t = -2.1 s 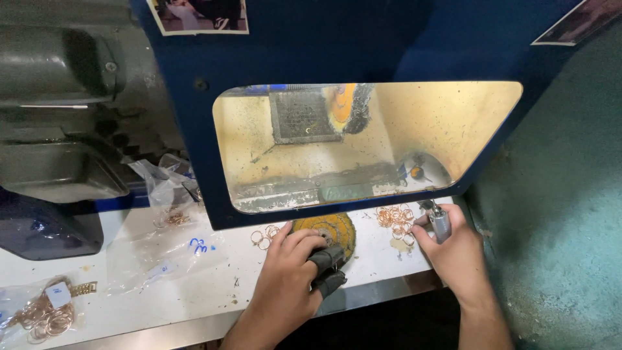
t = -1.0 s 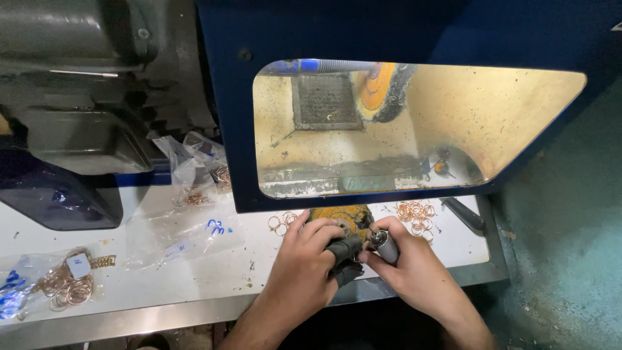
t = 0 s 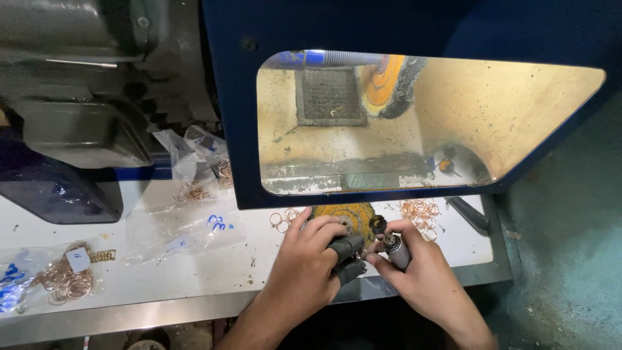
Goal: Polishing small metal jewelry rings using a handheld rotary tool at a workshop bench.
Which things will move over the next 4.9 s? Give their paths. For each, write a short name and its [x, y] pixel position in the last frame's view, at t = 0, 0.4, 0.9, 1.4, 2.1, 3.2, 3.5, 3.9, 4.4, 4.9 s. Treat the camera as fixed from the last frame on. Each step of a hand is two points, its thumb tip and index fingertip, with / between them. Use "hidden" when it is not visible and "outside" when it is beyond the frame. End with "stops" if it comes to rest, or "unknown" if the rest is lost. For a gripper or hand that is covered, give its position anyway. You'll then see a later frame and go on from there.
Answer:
gray handheld rotary tool: [397, 251] [399, 254] [386, 256] [406, 246] [400, 238] [406, 221] [415, 243] [400, 255] stops
left hand: [331, 270]/[337, 260] [329, 271]/[339, 257] [327, 274]/[336, 260] [336, 268]/[340, 257] [332, 272]/[338, 259] [345, 270]/[337, 261] [336, 274]/[341, 262] [330, 270]/[342, 260] stops
right hand: [370, 259]/[383, 240] [372, 261]/[386, 240] [362, 261]/[376, 245] [375, 251]/[396, 235] [367, 253]/[398, 220] [388, 225]/[405, 210] [408, 252]/[416, 234] [380, 263]/[391, 244] stops

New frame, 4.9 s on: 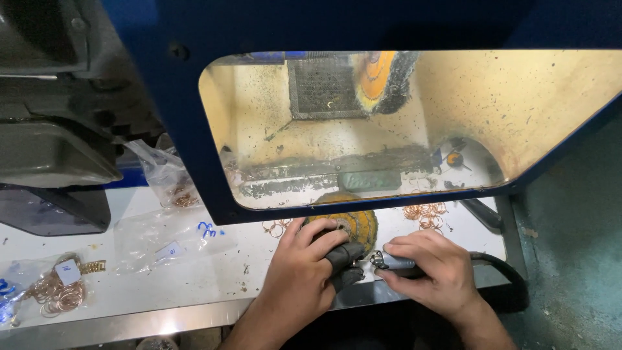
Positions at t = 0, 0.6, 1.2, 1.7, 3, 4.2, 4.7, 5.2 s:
left hand: [327, 277]/[338, 267] [325, 277]/[350, 256] [325, 278]/[346, 259] [325, 280]/[339, 263] [326, 275]/[344, 258] [328, 274]/[346, 254] [327, 275]/[343, 259] [323, 279]/[343, 260]

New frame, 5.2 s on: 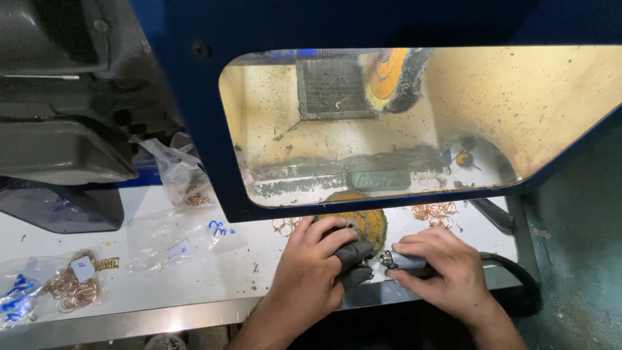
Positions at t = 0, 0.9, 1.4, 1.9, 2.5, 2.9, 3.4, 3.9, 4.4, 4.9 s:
gray handheld rotary tool: [408, 261] [462, 247] [461, 245] [463, 246] [494, 246] [476, 241] [382, 247] [388, 240] [422, 241] [422, 246]
small rose-gold ring: [365, 262] [368, 263] [325, 253] hidden hidden hidden hidden hidden hidden hidden
small rose-gold ring: hidden hidden hidden hidden hidden hidden hidden [352, 254] [364, 260] [364, 258]
left hand: [332, 278]/[353, 259] [342, 280]/[345, 270] [304, 270]/[314, 238] [267, 256]/[270, 246] [296, 289]/[288, 252] [294, 284]/[288, 255] [299, 284]/[287, 256] [334, 294]/[322, 264] [344, 273]/[347, 263] [340, 278]/[345, 259]
right hand: [388, 273]/[396, 248] [440, 245]/[463, 237] [442, 243]/[462, 233] [441, 243]/[464, 232] [467, 242]/[488, 225] [448, 241]/[464, 220] [361, 254]/[366, 232] [359, 256]/[374, 222] [389, 248]/[402, 224] [390, 248]/[407, 228]

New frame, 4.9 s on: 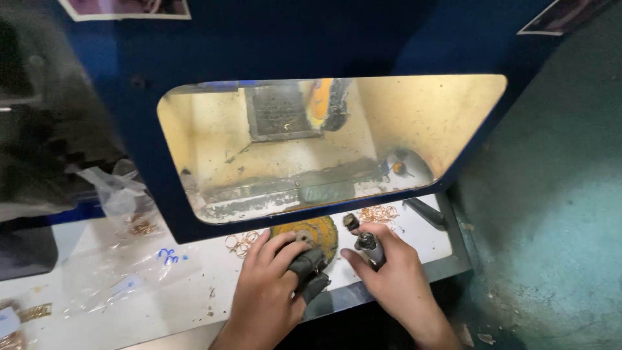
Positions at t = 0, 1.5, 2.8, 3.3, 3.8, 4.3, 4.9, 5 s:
gray handheld rotary tool: [372, 249] [359, 240] [348, 251] [347, 250] [348, 257] [346, 255] [352, 243] [351, 241]
left hand: [301, 289]/[305, 271] [320, 279]/[312, 262] [297, 286]/[304, 271] stops
right hand: [345, 255]/[358, 234] [340, 249]/[339, 229] [330, 266]/[328, 238] [330, 265]/[329, 240] [330, 269]/[335, 245] [327, 267]/[335, 242] [325, 268]/[338, 231] [324, 267]/[337, 228]

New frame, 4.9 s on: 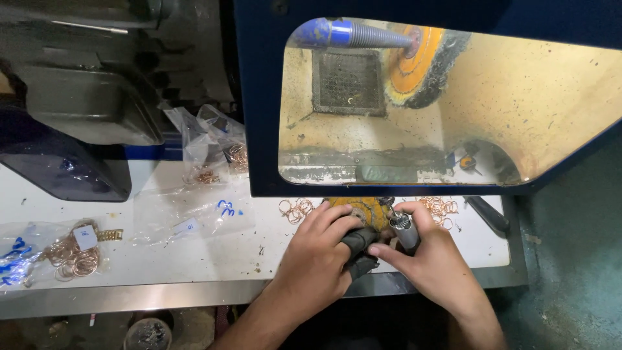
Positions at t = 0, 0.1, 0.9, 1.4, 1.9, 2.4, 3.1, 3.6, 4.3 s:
gray handheld rotary tool: [406, 231] [406, 229] [401, 228] [424, 227] [429, 214] [436, 244] [411, 252] stops
left hand: [342, 264]/[348, 255] [342, 263]/[349, 253] [348, 264]/[352, 250] [353, 263]/[354, 248] [353, 260]/[362, 237] [348, 262]/[357, 253] [352, 258]/[373, 240] [348, 260]/[364, 247] [346, 260]/[370, 238]
right hand: [373, 251]/[392, 216] [373, 249]/[392, 214] [369, 248]/[389, 212] [416, 233]/[428, 212] [415, 214]/[429, 200] [423, 248]/[436, 231] [391, 258]/[403, 240] stops

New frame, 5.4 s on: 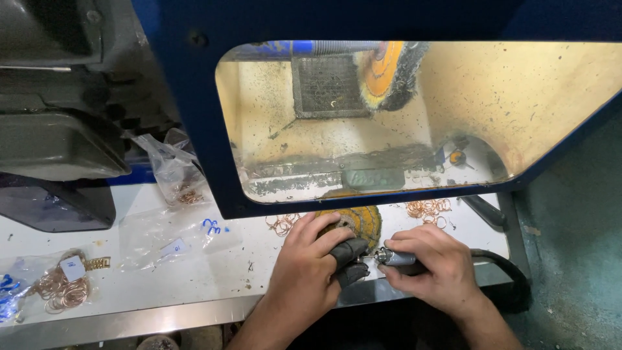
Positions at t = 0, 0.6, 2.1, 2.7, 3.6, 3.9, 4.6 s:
gray handheld rotary tool: [400, 257] [399, 257] [399, 258] [399, 258] [400, 257] [399, 258] [423, 256]
left hand: [330, 271]/[351, 253] [328, 275]/[346, 257] [335, 270]/[353, 252] [339, 265]/[358, 246] [340, 269]/[354, 247] [332, 270]/[346, 254] [347, 269]/[353, 251]
right hand: [380, 263]/[389, 246] [380, 266]/[387, 245] [379, 265]/[388, 245] [378, 265]/[388, 245] [379, 264]/[388, 244] [380, 266]/[388, 245] [402, 260]/[415, 242]

